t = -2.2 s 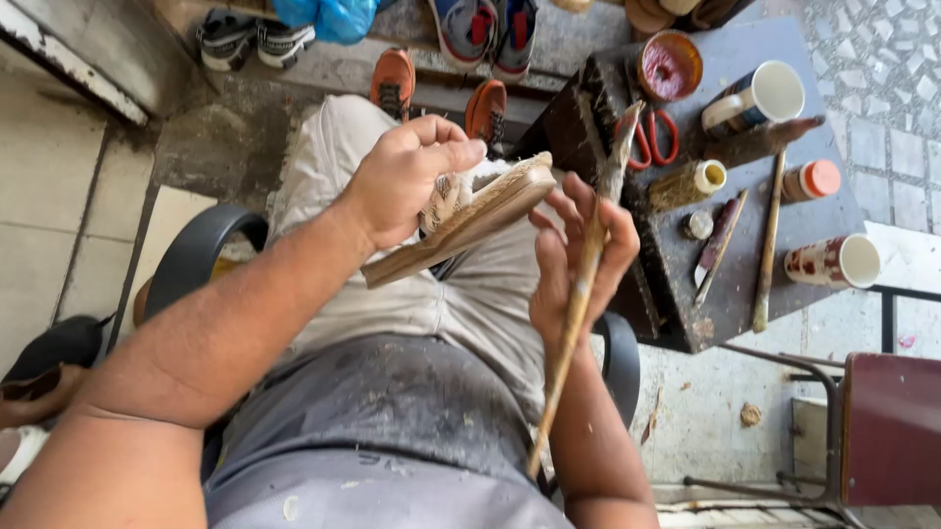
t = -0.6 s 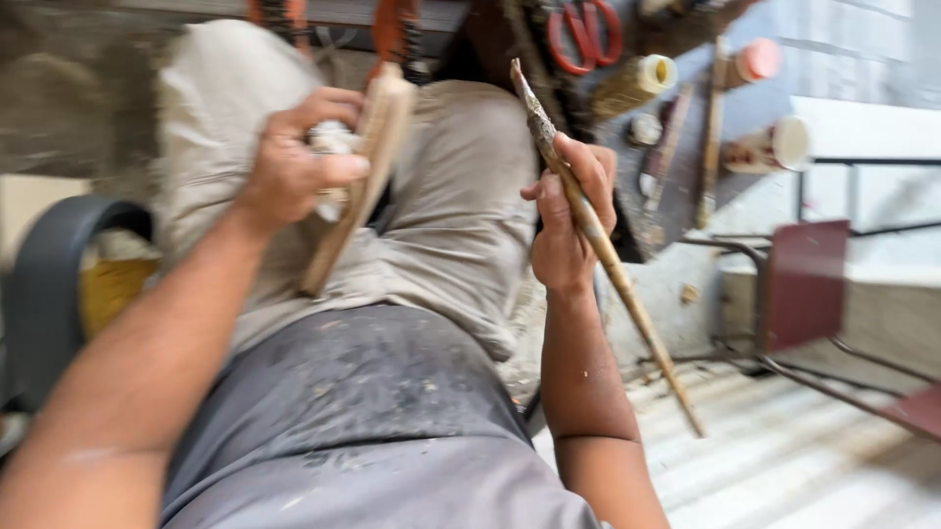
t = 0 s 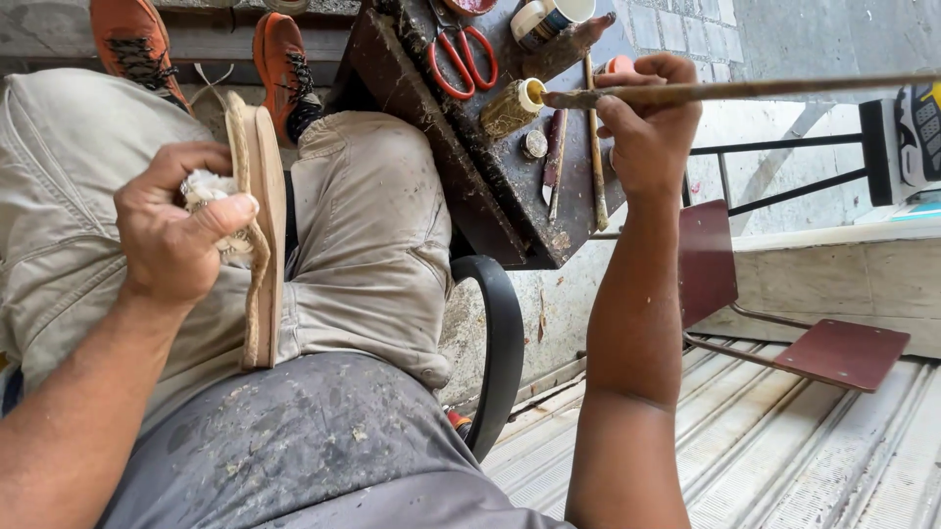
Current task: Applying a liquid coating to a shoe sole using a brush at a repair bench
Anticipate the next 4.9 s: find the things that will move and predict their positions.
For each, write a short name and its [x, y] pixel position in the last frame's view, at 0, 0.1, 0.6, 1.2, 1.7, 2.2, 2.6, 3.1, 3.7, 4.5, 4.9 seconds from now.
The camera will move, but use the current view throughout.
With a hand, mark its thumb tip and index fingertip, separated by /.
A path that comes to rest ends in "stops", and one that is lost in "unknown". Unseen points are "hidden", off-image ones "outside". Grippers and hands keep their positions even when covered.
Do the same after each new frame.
tan sandal with white woven strap: [253, 228] [252, 228] [261, 233] [264, 235] [248, 233] [21, 219] [17, 249] [14, 264] [53, 258] [101, 245] [162, 257]
long wooden-handled brush: [720, 90] [721, 67] [615, 32] [638, 35] [636, 35] [620, 114] [355, 174] [330, 227] [445, 203] [524, 171] [497, 229]
small yellowish glue bottle: [512, 107] [512, 107] [512, 107] [512, 107] [508, 106] [480, 125] [268, 215] [276, 217] stops
left hand: [240, 202]/[232, 161] [239, 208]/[231, 166] [256, 227]/[246, 187] [261, 230]/[251, 190] [237, 227]/[226, 182] outside outside outside outside [62, 214]/[54, 184] [143, 236]/[143, 195]
right hand: [605, 99]/[636, 73] [594, 91]/[628, 60] [561, 70]/[574, 54] [545, 78]/[560, 58] [544, 77]/[552, 70] [530, 110]/[547, 105] [285, 207]/[285, 202] [286, 226]/[279, 223] [381, 204]/[393, 199] [600, 180]/[568, 210] [485, 221]/[442, 206]

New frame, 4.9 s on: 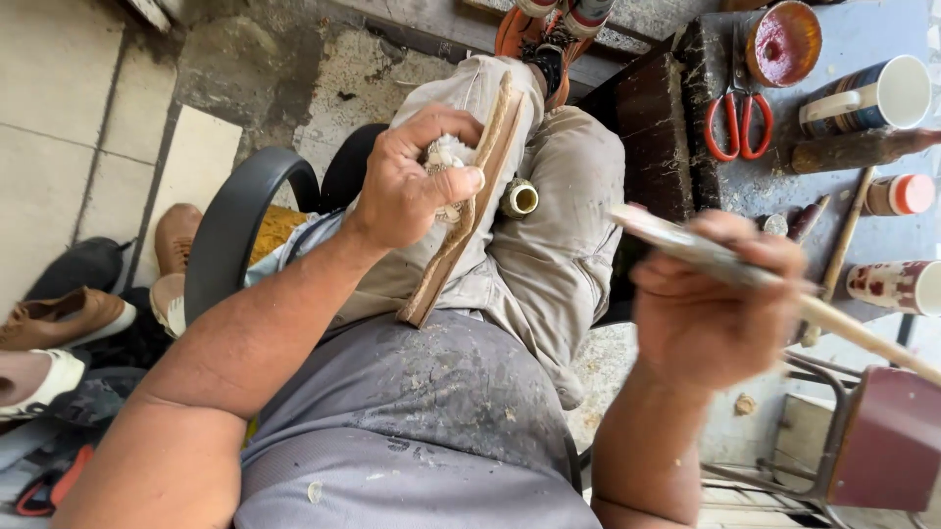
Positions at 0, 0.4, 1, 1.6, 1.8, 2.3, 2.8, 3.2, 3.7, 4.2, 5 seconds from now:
tan sandal with white woven strap: [470, 198] [472, 204] [480, 204] [483, 206] [485, 204] [476, 200] [489, 213] [492, 220] [491, 219] [479, 203] [471, 199]
long wooden-handled brush: [794, 298] [721, 265] [684, 336] [729, 251] [713, 265] [662, 328] [751, 199] [775, 222] [772, 222] [679, 301] [672, 290]
left hand: [472, 178]/[480, 148] [475, 191]/[481, 159] [484, 190]/[480, 159] [478, 192]/[481, 161] [482, 188]/[483, 159] [461, 182]/[466, 155] [490, 209]/[501, 175] [496, 215]/[507, 176] [492, 210]/[503, 176] [462, 180]/[481, 160] [443, 159]/[465, 141]
right hand: [779, 285]/[745, 255] [605, 195]/[647, 199] [553, 217]/[579, 232] [606, 168]/[634, 184] [592, 186]/[619, 199] [530, 250]/[564, 254] [636, 139]/[684, 157] [624, 162]/[668, 178] [627, 163]/[675, 179] [547, 233]/[588, 239] [537, 224]/[578, 233]

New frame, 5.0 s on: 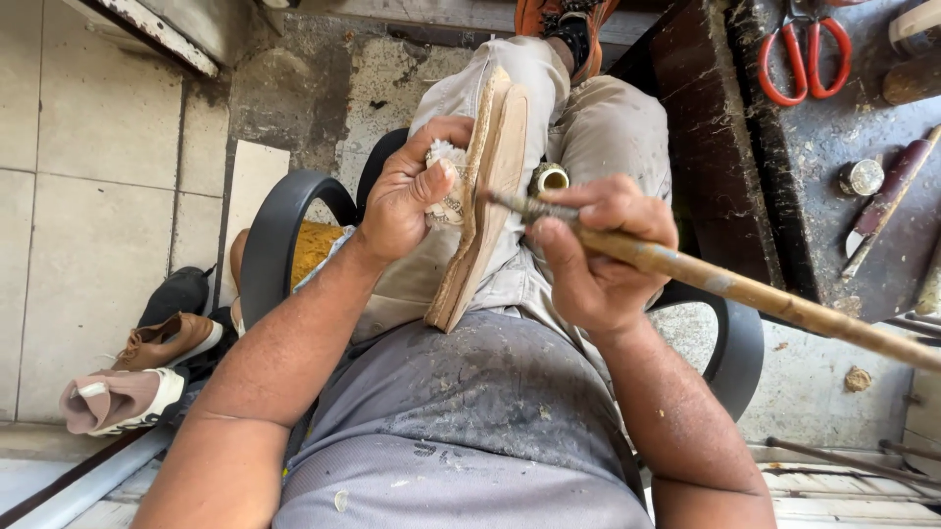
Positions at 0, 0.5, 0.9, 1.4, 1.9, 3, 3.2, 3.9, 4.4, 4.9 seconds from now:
long wooden-handled brush: [706, 276] [755, 182] [721, 270] [689, 302] [701, 272] [677, 299] [698, 249] [699, 253] [684, 283] [762, 270]
left hand: [447, 162]/[471, 139] [455, 169]/[475, 157] [457, 175]/[475, 154] [443, 159]/[466, 132] [448, 154]/[468, 132] [452, 201]/[459, 120] [447, 199]/[463, 120] [453, 206]/[475, 138] [472, 214]/[454, 121] [456, 200]/[460, 114]
right hand: [546, 219]/[593, 223] [584, 108]/[633, 121] [573, 183]/[615, 193] [500, 256]/[537, 257] [538, 220]/[580, 229] [494, 252]/[522, 246] [519, 211]/[561, 207] [544, 200]/[581, 199] [498, 267]/[528, 259] [627, 234]/[616, 212]

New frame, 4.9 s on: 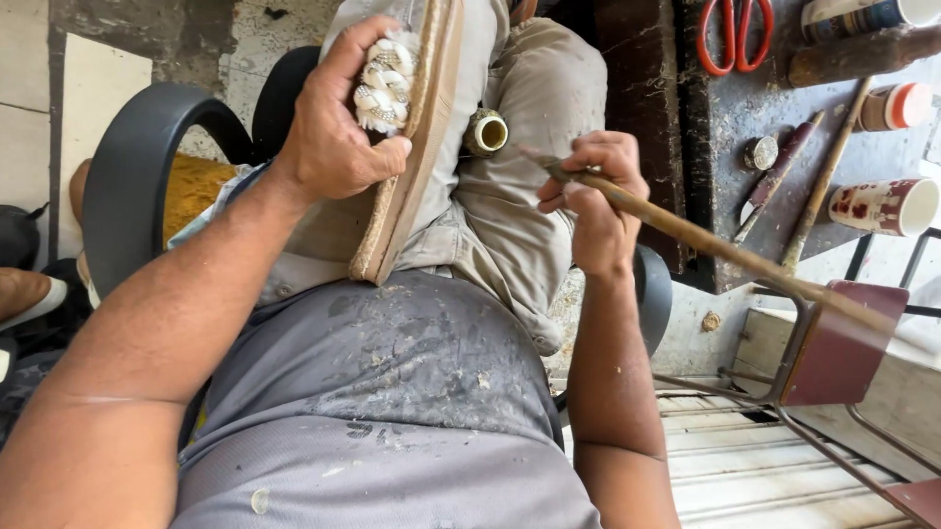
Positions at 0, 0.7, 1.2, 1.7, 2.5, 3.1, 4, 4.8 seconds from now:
long wooden-handled brush: [698, 240] [599, 135] [652, 150] [647, 187] [634, 277] [647, 243] [638, 285] [641, 314]
left hand: [392, 143]/[401, 34] [410, 129]/[403, 15] [411, 131]/[402, 16] [411, 132]/[402, 21] [416, 133]/[405, 28] [416, 140]/[406, 33] [411, 135]/[405, 34] [408, 136]/[405, 48]
right hand: [574, 195]/[566, 172] [500, 136]/[511, 126] [578, 134]/[592, 135] [882, 249]/[929, 187] [461, 193]/[489, 200] [506, 176]/[530, 175] [474, 243]/[488, 237] [484, 209]/[483, 225]

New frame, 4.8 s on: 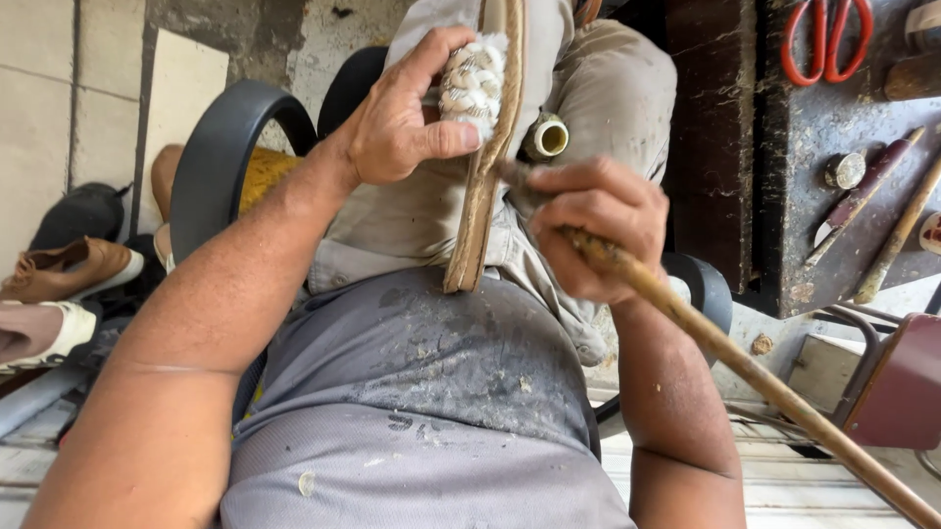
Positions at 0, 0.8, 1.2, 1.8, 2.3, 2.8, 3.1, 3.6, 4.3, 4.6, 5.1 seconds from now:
tan sandal with white woven strap: [485, 135] [485, 137] [489, 132] [488, 136] [486, 141] [482, 136] [489, 133] [493, 133] [486, 137] [482, 131] [458, 130]
long wooden-handled brush: [706, 335] [704, 239] [714, 229] [773, 175] [698, 332] [699, 298] [703, 236] [757, 195] [694, 267] [745, 337] [679, 188]
left hand: [473, 138]/[476, 49] [473, 137]/[480, 48] [474, 135]/[480, 45] [473, 138]/[480, 49] [474, 138]/[480, 51] [476, 134]/[489, 54] [478, 138]/[489, 48] [476, 135]/[485, 47] [473, 141]/[483, 51] [478, 136]/[480, 51] [450, 211]/[432, 47]
right hand: [544, 214]/[543, 230] [553, 218]/[568, 225] [557, 195]/[584, 197] [594, 95]/[620, 110] [530, 251]/[552, 263] [537, 270]/[558, 268] [548, 212]/[568, 219] [578, 132]/[609, 139] [542, 206]/[563, 211] [560, 302]/[581, 287] [575, 154]/[574, 141]

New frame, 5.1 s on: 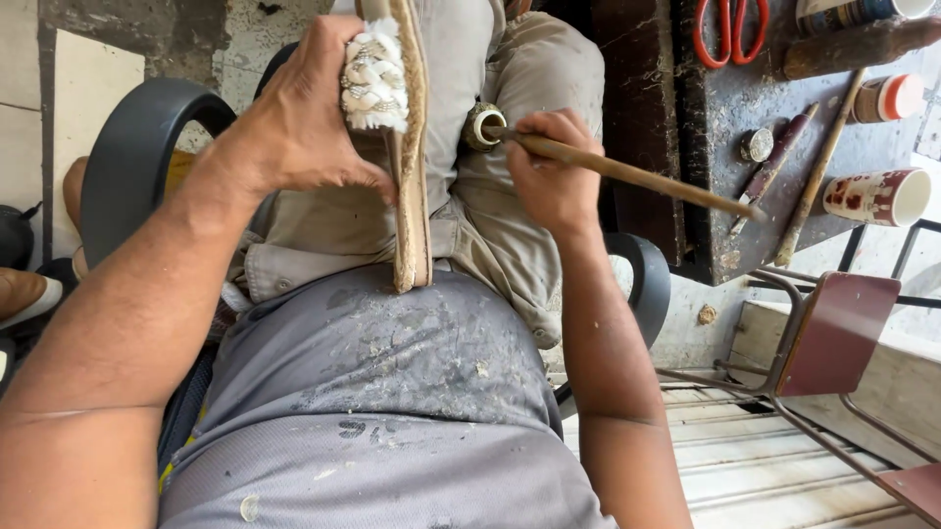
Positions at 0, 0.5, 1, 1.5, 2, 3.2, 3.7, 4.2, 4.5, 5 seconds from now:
tan sandal with white woven strap: [400, 125] [386, 155] [371, 187] [362, 182] [366, 186] [371, 199] [374, 204] [367, 197] [372, 204] [362, 199]
long wooden-handled brush: [617, 170] [671, 148] [701, 179] [616, 147] [652, 150] [592, 246] [596, 226] [601, 307] [593, 209] [599, 353]
right hand: [518, 144]/[516, 131] [571, 136]/[590, 131] [563, 132]/[564, 138] [512, 138]/[516, 128] [576, 133]/[591, 128] [474, 279]/[495, 251] [467, 245]/[504, 229] [460, 334]/[504, 297] [452, 253]/[503, 223] [455, 370]/[499, 343]

